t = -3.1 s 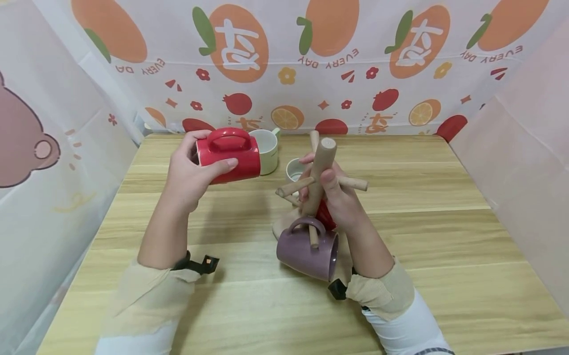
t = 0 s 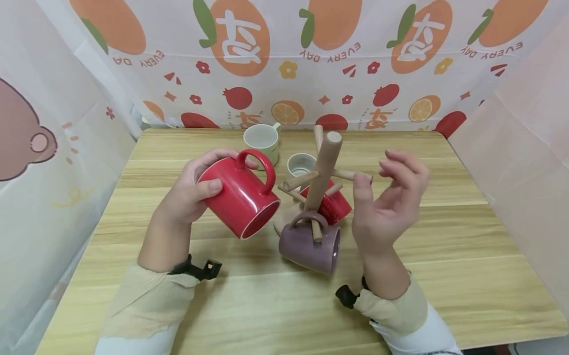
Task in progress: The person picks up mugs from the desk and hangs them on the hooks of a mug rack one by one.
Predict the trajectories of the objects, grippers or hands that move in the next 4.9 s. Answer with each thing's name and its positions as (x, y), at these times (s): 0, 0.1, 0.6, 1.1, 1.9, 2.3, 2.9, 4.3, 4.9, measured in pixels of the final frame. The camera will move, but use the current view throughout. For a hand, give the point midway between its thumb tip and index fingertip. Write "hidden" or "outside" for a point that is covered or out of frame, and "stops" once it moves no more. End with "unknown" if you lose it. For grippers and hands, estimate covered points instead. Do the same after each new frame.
red mug: (239, 195) (243, 198) (247, 222) (251, 204) (267, 206) (270, 202) (275, 201) (285, 200) (285, 196)
left hand: (218, 171) (221, 175) (224, 196) (234, 178) (256, 181) (259, 180) (265, 181) stops
right hand: (357, 168) (354, 159) (328, 163) (327, 165) (323, 160) (315, 161) (313, 160) (314, 162) (313, 156)

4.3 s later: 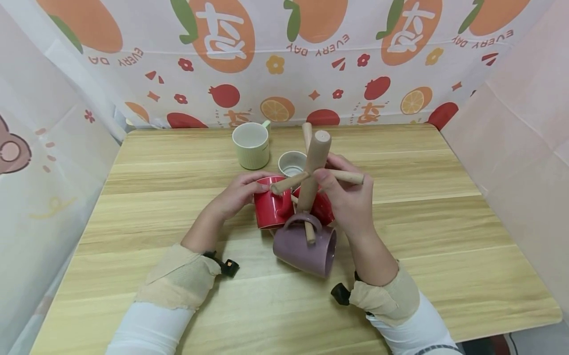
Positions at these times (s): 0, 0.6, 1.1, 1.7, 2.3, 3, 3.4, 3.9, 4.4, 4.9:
left hand: (257, 182) (257, 181) (253, 170) (290, 190) (307, 186) (315, 175) (301, 153) (319, 163) (320, 171) (308, 170)
right hand: (302, 162) (301, 156) (302, 159) (298, 166) (305, 163) (318, 170) (321, 174) (322, 179) (318, 180) (308, 180)

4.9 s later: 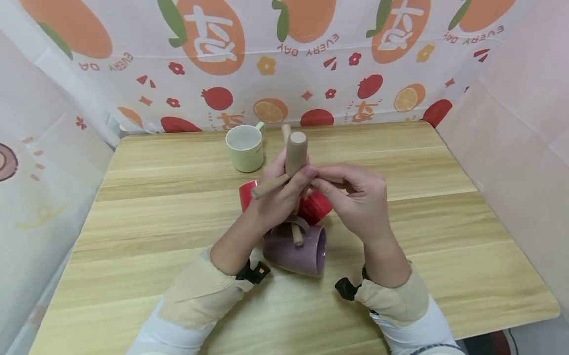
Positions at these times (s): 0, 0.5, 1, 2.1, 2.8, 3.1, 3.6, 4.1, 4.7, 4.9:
white ribbed mug: (279, 161) (279, 161) (279, 161) (279, 161) (279, 161) (268, 159) (269, 161) (282, 163) stops
wooden mug rack: (294, 177) (263, 176) (244, 176) (244, 173) (242, 177) stops
left hand: (297, 170) (274, 169) (256, 169) (245, 171) (251, 192) stops
right hand: (298, 180) (275, 179) (258, 179) (295, 137) (256, 163) (252, 172) (249, 172) (269, 176) stops

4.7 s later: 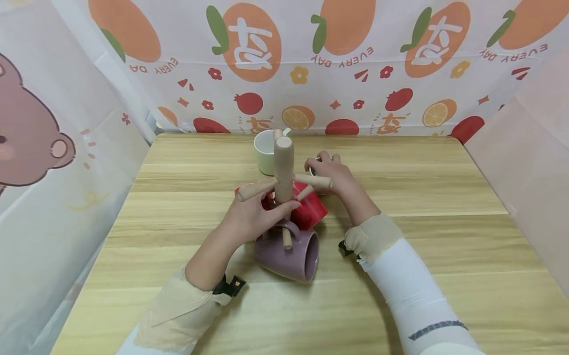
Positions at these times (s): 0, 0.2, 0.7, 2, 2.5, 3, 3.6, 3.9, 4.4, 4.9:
white ribbed mug: (317, 168) (317, 167) (332, 159) (383, 224) (309, 276) (265, 284) (226, 270) (233, 252) (247, 233) (269, 226)
right hand: (291, 181) (291, 181) (312, 156) (365, 225) (292, 260) (273, 268) (240, 241) (238, 231) (247, 219) (254, 215)

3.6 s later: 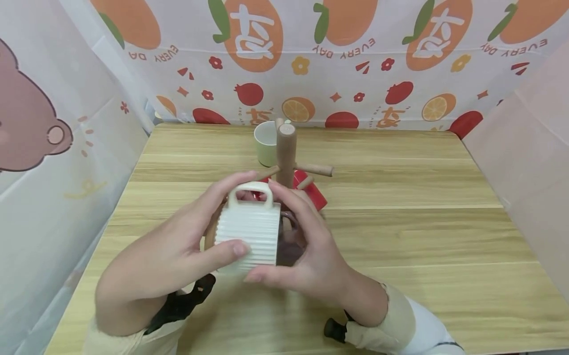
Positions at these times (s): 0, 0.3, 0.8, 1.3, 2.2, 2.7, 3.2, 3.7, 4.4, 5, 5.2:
white ribbed mug: (246, 234) (248, 222) (256, 210) (267, 205) (263, 205) (261, 201) (270, 207) stops
left hand: (237, 212) (238, 202) (245, 188) (254, 179) (256, 176) (254, 177) (261, 171) (255, 164) stops
right hand: (243, 226) (242, 218) (249, 207) (257, 203) (257, 201) (264, 189) (270, 190) (274, 188) (297, 196) (286, 148) (274, 144)

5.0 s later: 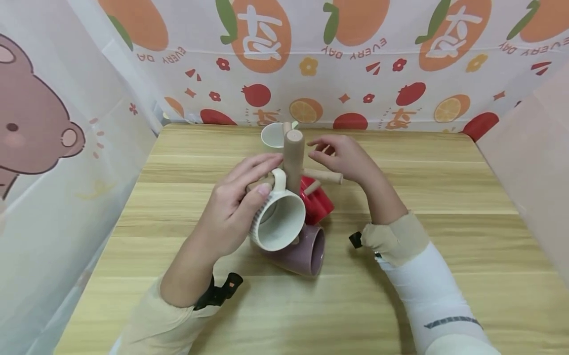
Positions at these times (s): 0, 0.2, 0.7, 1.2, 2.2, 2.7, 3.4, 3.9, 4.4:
pale green ribbed mug: (273, 139) (273, 139) (273, 139) (272, 140) (268, 144) (276, 145) (296, 133) (357, 125) (393, 150)
right hand: (294, 151) (281, 146) (263, 134) (254, 145) (249, 148) (259, 155) (282, 135) (352, 121) (391, 154)

